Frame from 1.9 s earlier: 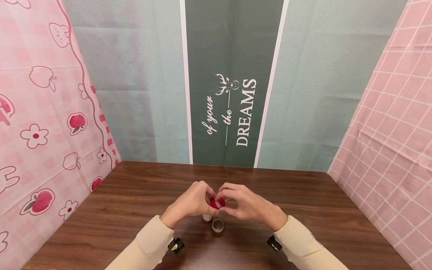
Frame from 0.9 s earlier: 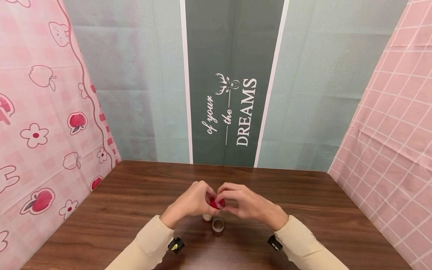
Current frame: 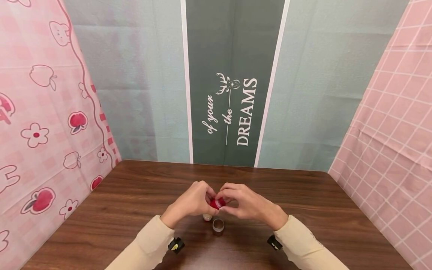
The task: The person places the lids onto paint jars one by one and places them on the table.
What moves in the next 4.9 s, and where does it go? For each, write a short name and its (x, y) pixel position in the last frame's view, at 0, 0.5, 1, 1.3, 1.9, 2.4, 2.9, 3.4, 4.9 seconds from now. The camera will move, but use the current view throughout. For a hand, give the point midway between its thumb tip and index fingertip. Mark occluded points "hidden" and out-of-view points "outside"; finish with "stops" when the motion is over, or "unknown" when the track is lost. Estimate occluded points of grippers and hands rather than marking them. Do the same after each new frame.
red paint jar: (214, 204) (214, 203) (214, 204) (214, 203) (214, 203) (213, 204) (214, 204) (214, 205) (209, 194)
red jar lid: (221, 202) (221, 203) (221, 203) (221, 202) (221, 203) (222, 204) (222, 204) (221, 204) (209, 189)
left hand: (222, 212) (222, 211) (222, 212) (223, 212) (222, 212) (222, 213) (222, 213) (222, 214) (212, 197)
right hand: (223, 209) (223, 209) (223, 210) (223, 210) (223, 211) (224, 212) (223, 211) (223, 211) (233, 205)

